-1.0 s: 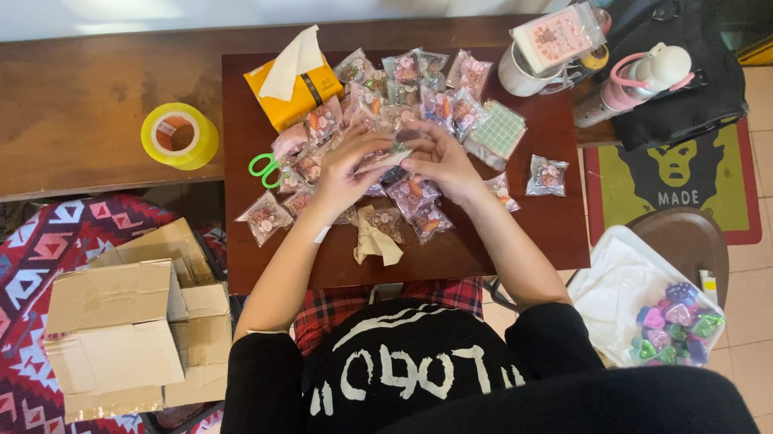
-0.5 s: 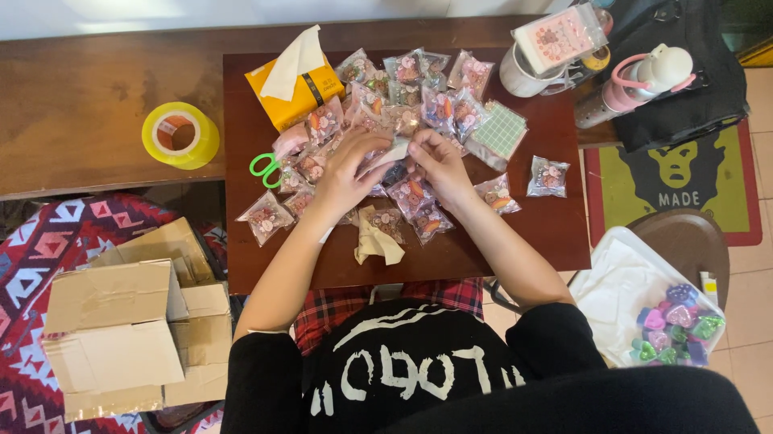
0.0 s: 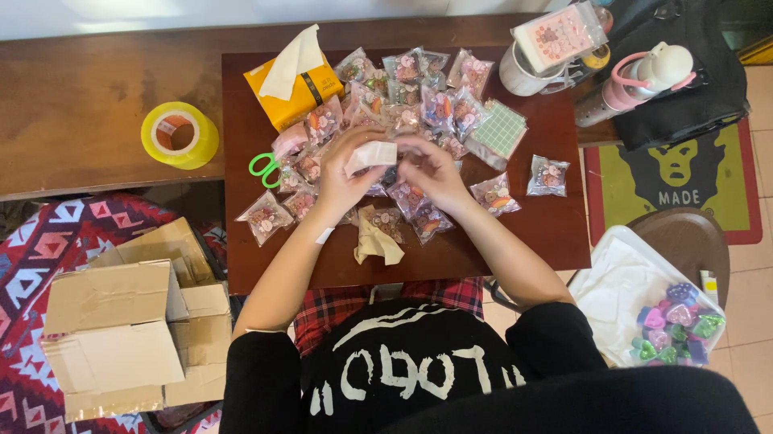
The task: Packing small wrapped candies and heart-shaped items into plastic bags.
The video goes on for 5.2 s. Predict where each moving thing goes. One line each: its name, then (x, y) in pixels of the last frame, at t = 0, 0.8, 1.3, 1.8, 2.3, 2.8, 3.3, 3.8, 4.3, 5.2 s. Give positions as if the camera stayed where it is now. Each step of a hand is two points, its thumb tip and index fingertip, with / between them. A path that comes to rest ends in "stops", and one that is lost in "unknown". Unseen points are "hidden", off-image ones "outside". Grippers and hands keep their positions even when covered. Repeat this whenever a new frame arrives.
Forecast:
small clear bag with green heart and white backing: (377, 154) (380, 151) (396, 157) (394, 158) (393, 150) (393, 154) (395, 157) (397, 160) stops
left hand: (387, 164)/(379, 137) (388, 166)/(382, 138) (382, 159)/(380, 151) (375, 152)/(370, 149) (392, 166)/(383, 140) (391, 168)/(387, 141) (385, 161)/(382, 145) (379, 154)/(379, 147) (380, 154)/(382, 145) (370, 153)/(379, 152)
right hand: (404, 164)/(394, 144) (406, 160)/(413, 145) (412, 154)/(415, 150) (411, 153)/(414, 151) (404, 164)/(412, 140) (402, 168)/(407, 140) (414, 153)/(415, 144) (418, 150)/(421, 146) (422, 149)/(418, 139) (428, 151)/(419, 153)

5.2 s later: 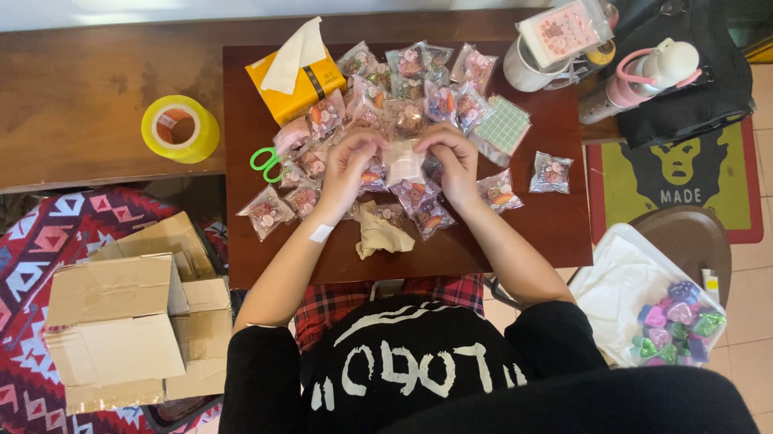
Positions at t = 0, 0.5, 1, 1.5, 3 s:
small clear bag with green heart and white backing: (402, 162) (401, 152) (419, 131) (421, 149) (421, 149)
left hand: (373, 149)/(382, 149) (384, 156)/(378, 117) (371, 123)/(364, 106) (380, 135)/(373, 109) (395, 156)/(388, 129)
right hand: (432, 148)/(422, 150) (421, 143)/(426, 130) (436, 133)/(438, 134) (437, 157)/(442, 151) (480, 205)/(504, 174)

